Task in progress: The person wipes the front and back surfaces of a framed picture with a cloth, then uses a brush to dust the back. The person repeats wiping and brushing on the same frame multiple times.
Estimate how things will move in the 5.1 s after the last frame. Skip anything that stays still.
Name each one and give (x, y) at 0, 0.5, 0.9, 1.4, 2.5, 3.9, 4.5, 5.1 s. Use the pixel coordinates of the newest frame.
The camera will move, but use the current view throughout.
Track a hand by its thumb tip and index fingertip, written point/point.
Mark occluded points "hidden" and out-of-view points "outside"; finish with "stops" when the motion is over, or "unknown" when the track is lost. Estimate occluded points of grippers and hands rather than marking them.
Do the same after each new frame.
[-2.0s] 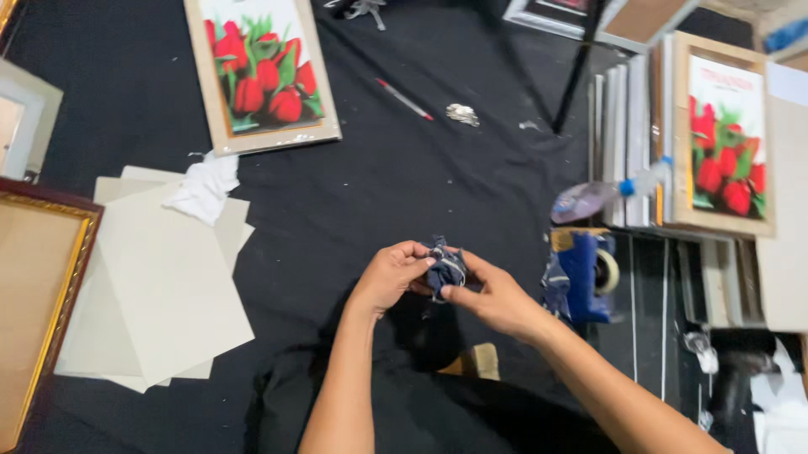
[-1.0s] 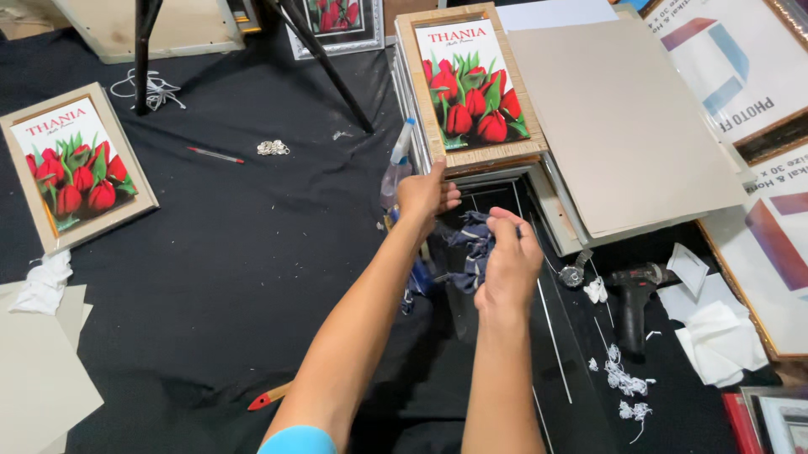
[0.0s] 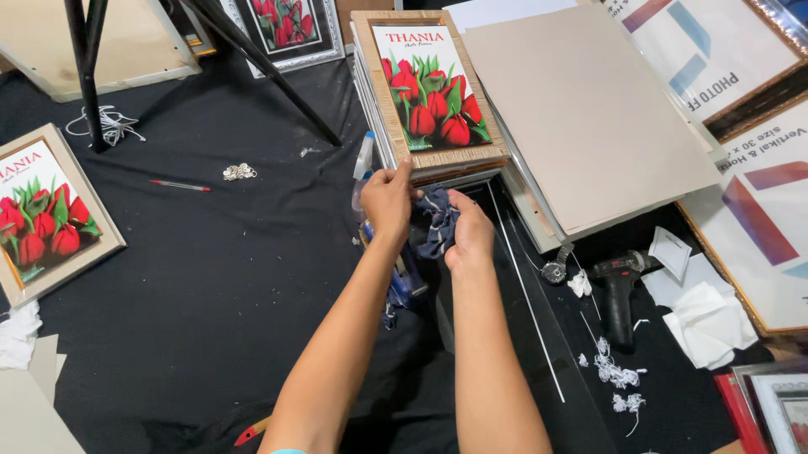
wooden picture frame with red tulip print: (427, 91) (426, 80) (424, 78) (393, 87) (221, 303) (240, 314) stops
dark blue patterned cloth: (436, 223) (432, 225) (429, 227) (450, 226) (377, 261) (261, 336) (233, 365) (260, 338)
left hand: (410, 161)/(409, 182) (394, 139)/(389, 156) (398, 132)/(389, 129) (299, 157)/(302, 157) (141, 354)/(137, 342) (189, 331)/(184, 327) stops
right hand: (448, 196)/(451, 188) (440, 199)/(443, 191) (443, 203)/(443, 193) (478, 175)/(443, 177) (356, 276)/(394, 247) (262, 368)/(247, 346) (240, 403)/(224, 389) (274, 355)/(261, 342)

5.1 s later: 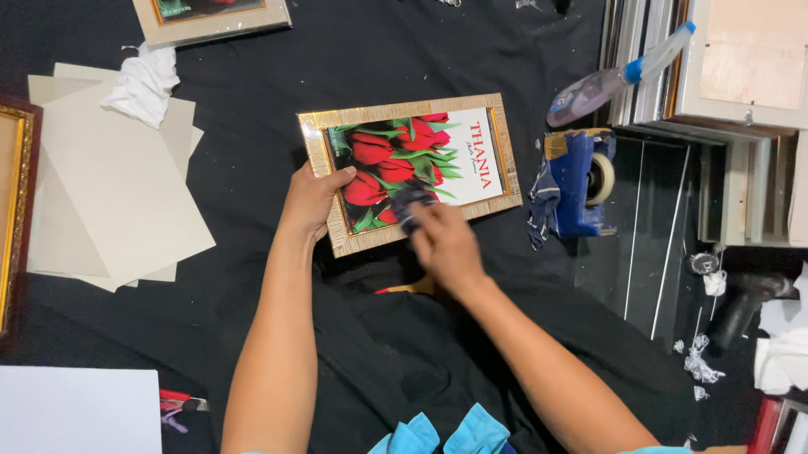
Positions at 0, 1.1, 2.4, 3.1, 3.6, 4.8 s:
wooden picture frame with red tulip print: (410, 172) (445, 180) (323, 103) (348, 110) (374, 122) (401, 126)
dark blue patterned cloth: (412, 206) (610, 154) (419, 202) (459, 176) (507, 169) (429, 246)
left hand: (363, 170)/(350, 161) (357, 179)/(351, 160) (345, 152)/(311, 134) (361, 156)/(333, 137) (360, 163)/(337, 138) (373, 164)/(355, 150)
right hand: (420, 229)/(412, 210) (596, 140)/(577, 160) (415, 229)/(403, 212) (466, 193)/(462, 179) (531, 169)/(518, 157) (401, 185)/(412, 217)

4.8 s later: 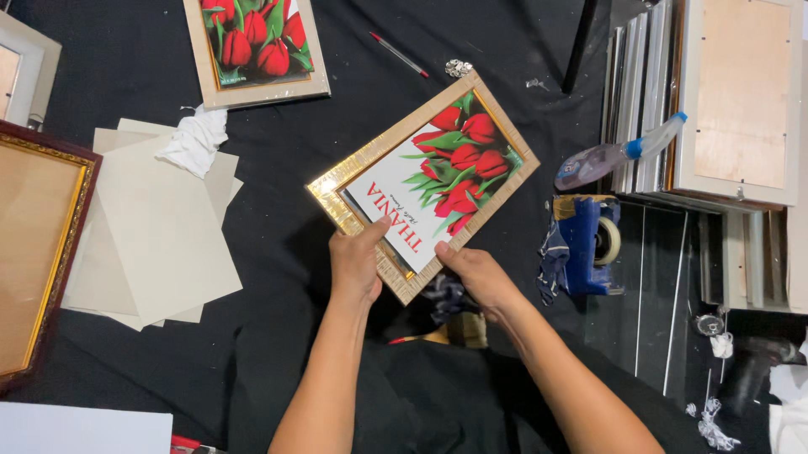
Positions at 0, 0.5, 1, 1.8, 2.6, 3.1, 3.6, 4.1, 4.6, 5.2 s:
wooden picture frame with red tulip print: (425, 185) (415, 206) stops
dark blue patterned cloth: (447, 296) (473, 231) (501, 211) (415, 255) (470, 232) (505, 228) (484, 197) (457, 221) (468, 225) (504, 253)
left hand: (399, 219)/(381, 204) (381, 218)/(370, 201) (377, 218)/(368, 205) (372, 222)/(360, 202) (372, 218)/(353, 205) (368, 214)/(331, 216) (365, 218)/(320, 207) (338, 187)/(340, 201) (367, 198)/(356, 211) (367, 198)/(357, 212)
right hand: (423, 238)/(430, 268) (471, 241)/(471, 224) (496, 231)/(494, 208) (393, 288)/(386, 264) (434, 259)/(435, 230) (494, 226)/(508, 208) (450, 234)/(461, 209) (417, 254)/(435, 223) (419, 248)/(412, 231) (517, 197)/(529, 175)

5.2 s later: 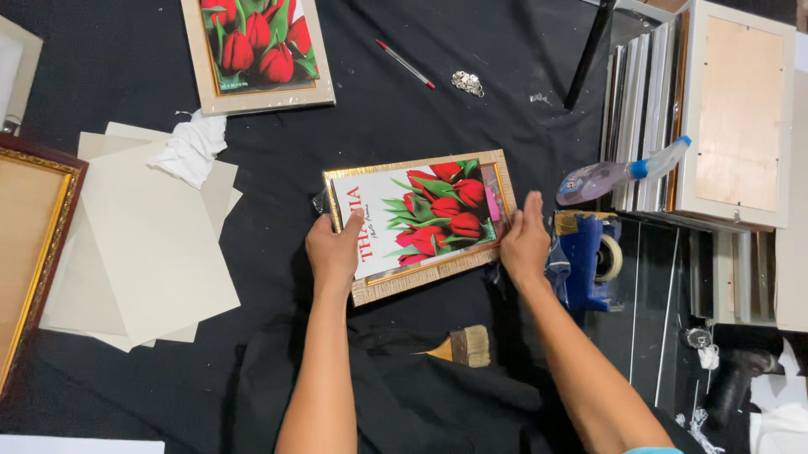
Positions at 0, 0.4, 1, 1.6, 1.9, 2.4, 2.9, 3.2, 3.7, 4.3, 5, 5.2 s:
wooden picture frame with red tulip print: (422, 224) (429, 224) (425, 224) (430, 220) (413, 243) (408, 241) (426, 245) (427, 246) (429, 246) stops
dark blue patterned cloth: (505, 269) (339, 191) (422, 137) (522, 297) (528, 318) (466, 276) (405, 247) (477, 213) (489, 222) (492, 256) (534, 303) (537, 314)
left hand: (371, 213)/(360, 227) (360, 224)/(342, 233) (367, 215)/(315, 214) (368, 212)/(355, 203) (349, 217)/(338, 215) (347, 226)/(330, 221) (356, 227)/(343, 218) (362, 231)/(346, 220) stops
right hand: (519, 213)/(532, 191) (372, 200)/(348, 186) (458, 145)/(456, 153) (515, 246)/(523, 243) (513, 278)/(517, 285) (459, 281)/(451, 260) (406, 250)/(395, 224) (461, 215)/(454, 190) (490, 229)/(485, 203) (459, 281)/(454, 253) (530, 329)/(522, 320) (535, 314)/(542, 279)

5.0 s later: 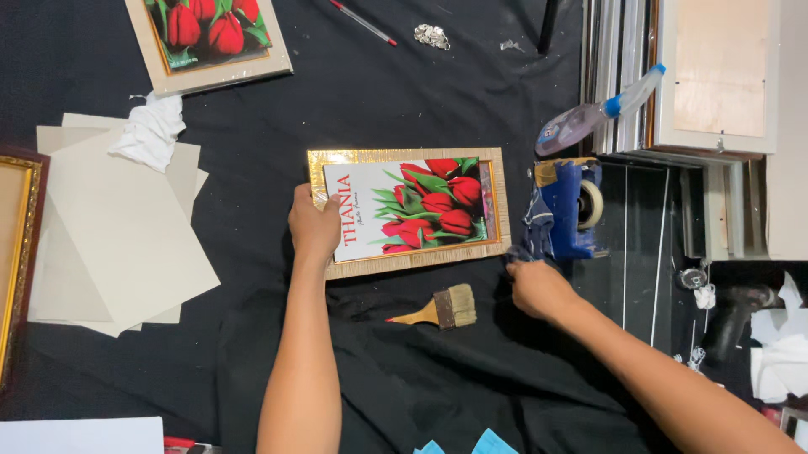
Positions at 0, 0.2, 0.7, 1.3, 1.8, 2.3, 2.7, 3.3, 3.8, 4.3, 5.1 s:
wooden picture frame with red tulip print: (409, 211) (410, 210) (429, 204) (433, 212) (446, 237) (433, 211) (416, 202) (413, 206) stops
dark blue patterned cloth: (521, 260) (523, 270) (536, 283) stops
left hand: (337, 199)/(320, 190) (336, 198)/(320, 188) (351, 194)/(336, 173) (353, 203)/(328, 195) (325, 236)/(330, 232) (334, 235)/(302, 211) (333, 221)/(327, 204) (331, 206)/(328, 219) (315, 232)/(294, 217) (325, 228)/(300, 217) (310, 225)/(304, 196)
right hand: (520, 286)/(512, 278) (522, 270)/(529, 235) (491, 209)/(534, 186) (497, 205)/(523, 199) (543, 220)/(520, 225) (530, 224)/(539, 196) (498, 227)/(494, 202) (497, 223)/(504, 205) (580, 196)/(577, 206) (590, 244)/(587, 243) (582, 248)/(587, 246)

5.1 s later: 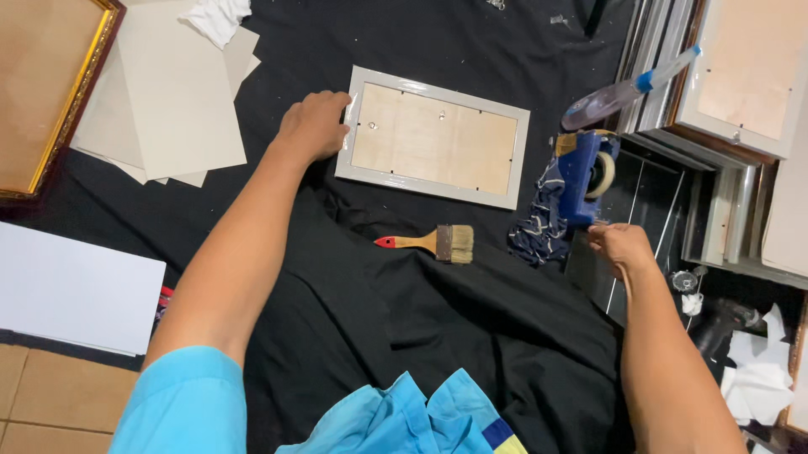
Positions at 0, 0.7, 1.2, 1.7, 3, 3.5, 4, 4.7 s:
piece of clear tape: (595, 224) (436, 175) (370, 163) (356, 158) hidden hidden hidden hidden
left hand: (344, 127)/(345, 100) (348, 148)/(327, 127) (360, 154)/(330, 116) (361, 155)/(331, 115) (374, 155)/(329, 116) (358, 162)/(337, 121) (356, 130)/(344, 133) (355, 133)/(342, 132)
right hand: (587, 228)/(591, 230) (432, 184)/(431, 165) (368, 170)/(377, 159) (354, 160)/(370, 150) (393, 184)/(403, 182) (606, 217)/(608, 223) (608, 218)/(606, 218) (600, 237)/(599, 238)

